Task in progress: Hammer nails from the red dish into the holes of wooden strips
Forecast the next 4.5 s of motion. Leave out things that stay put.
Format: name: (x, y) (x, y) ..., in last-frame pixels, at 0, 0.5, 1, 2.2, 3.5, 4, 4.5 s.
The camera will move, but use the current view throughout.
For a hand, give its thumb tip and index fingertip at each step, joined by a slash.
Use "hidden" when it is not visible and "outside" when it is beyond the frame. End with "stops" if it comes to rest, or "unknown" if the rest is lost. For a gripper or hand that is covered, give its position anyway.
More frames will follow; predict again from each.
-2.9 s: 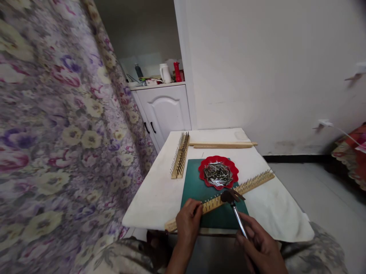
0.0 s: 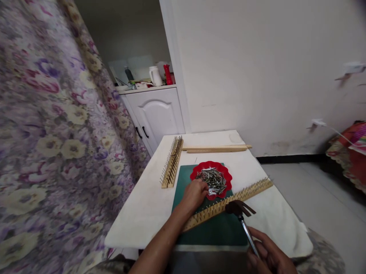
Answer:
claw hammer: hidden hidden hidden (235, 237) (206, 242) (202, 242) (200, 242)
metal nail: hidden hidden (200, 184) (196, 236) (194, 225) hidden hidden
left hand: (205, 192)/(208, 193) (206, 190)/(208, 191) (197, 188)/(199, 189) (199, 243)/(199, 243) (192, 225)/(194, 229) (191, 226)/(192, 234) (190, 226)/(191, 234)

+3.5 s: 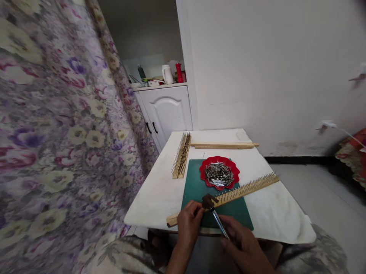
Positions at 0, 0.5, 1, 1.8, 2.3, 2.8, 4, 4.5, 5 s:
claw hammer: (217, 219) (213, 220) (211, 220) (214, 217) (212, 218) (213, 216) hidden hidden (248, 207)
left hand: (202, 209)/(204, 213) (201, 210)/(202, 216) (200, 210)/(201, 216) (201, 210)/(202, 215) (200, 211)/(201, 216) (201, 210)/(202, 216) (213, 181)/(215, 182) (213, 179)/(216, 181) (212, 173)/(216, 174)

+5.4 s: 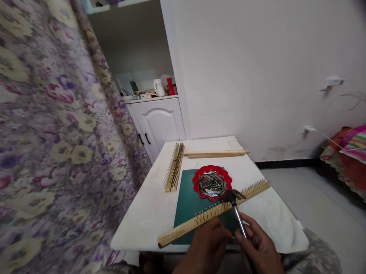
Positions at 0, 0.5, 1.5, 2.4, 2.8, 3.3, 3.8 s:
claw hammer: (238, 216) (233, 228) (230, 229) (203, 233) (201, 233) (199, 235) (204, 233)
metal nail: (233, 237) (227, 248) (194, 220) stops
left hand: (227, 237)/(233, 243) (225, 249)/(225, 251) (191, 220)/(195, 224) (191, 223)/(190, 233) (191, 223)/(191, 232) (190, 223)/(191, 232) (192, 223)/(194, 225)
right hand: (236, 231)/(235, 215) (230, 242)/(230, 225) (230, 244)/(230, 228) (203, 249)/(199, 229) (202, 250)/(198, 231) (201, 253)/(197, 234) (205, 247)/(203, 229)

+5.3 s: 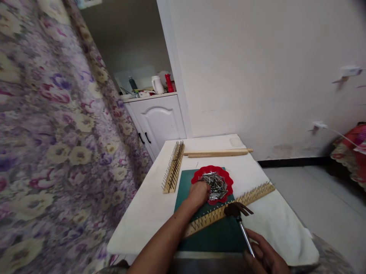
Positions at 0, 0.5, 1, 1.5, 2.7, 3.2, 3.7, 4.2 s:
claw hammer: hidden hidden (243, 227) (235, 229) (233, 244) (229, 246) (200, 249) (198, 250)
metal nail: hidden hidden (206, 188) (226, 256) (192, 229) (193, 228) (190, 233) hidden
left hand: (207, 195)/(209, 195) (207, 194)/(210, 196) (203, 192)/(208, 193) (217, 261)/(226, 266) (189, 230)/(192, 234) (190, 230)/(193, 235) (188, 232)/(191, 239) (188, 234)/(190, 242)

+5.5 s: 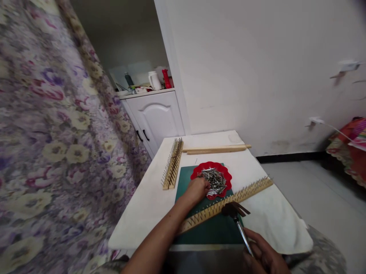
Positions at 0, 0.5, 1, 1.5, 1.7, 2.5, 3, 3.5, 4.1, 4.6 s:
claw hammer: hidden hidden hidden (238, 233) (239, 234) (240, 234) (239, 234) (199, 236) (194, 238) (193, 237)
metal nail: hidden hidden (206, 183) (233, 257) (228, 259) (186, 222) (188, 220) (188, 221) hidden hidden
left hand: (205, 191)/(210, 192) (206, 189)/(208, 191) (204, 188)/(208, 190) (232, 266)/(234, 269) (231, 264)/(231, 264) (184, 223)/(187, 227) (185, 222)/(188, 226) (186, 223)/(188, 228) (185, 224)/(186, 231) (184, 225)/(186, 232)

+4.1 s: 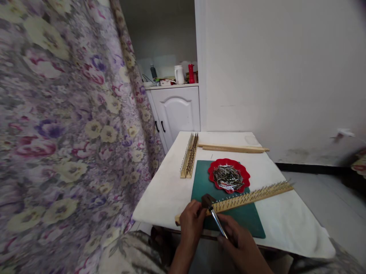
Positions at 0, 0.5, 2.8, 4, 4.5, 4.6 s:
claw hammer: (216, 219) (214, 219) (264, 215) (252, 226) stops
metal nail: hidden hidden hidden (242, 242) (205, 210) (205, 209)
left hand: (203, 208)/(204, 214) (202, 209)/(204, 215) (225, 181)/(227, 184) (232, 246)/(236, 250) (204, 211)/(206, 215) (204, 211)/(205, 214)
right hand: (219, 238)/(212, 218) (221, 239)/(212, 218) (269, 230)/(260, 214) (253, 244)/(248, 223) stops

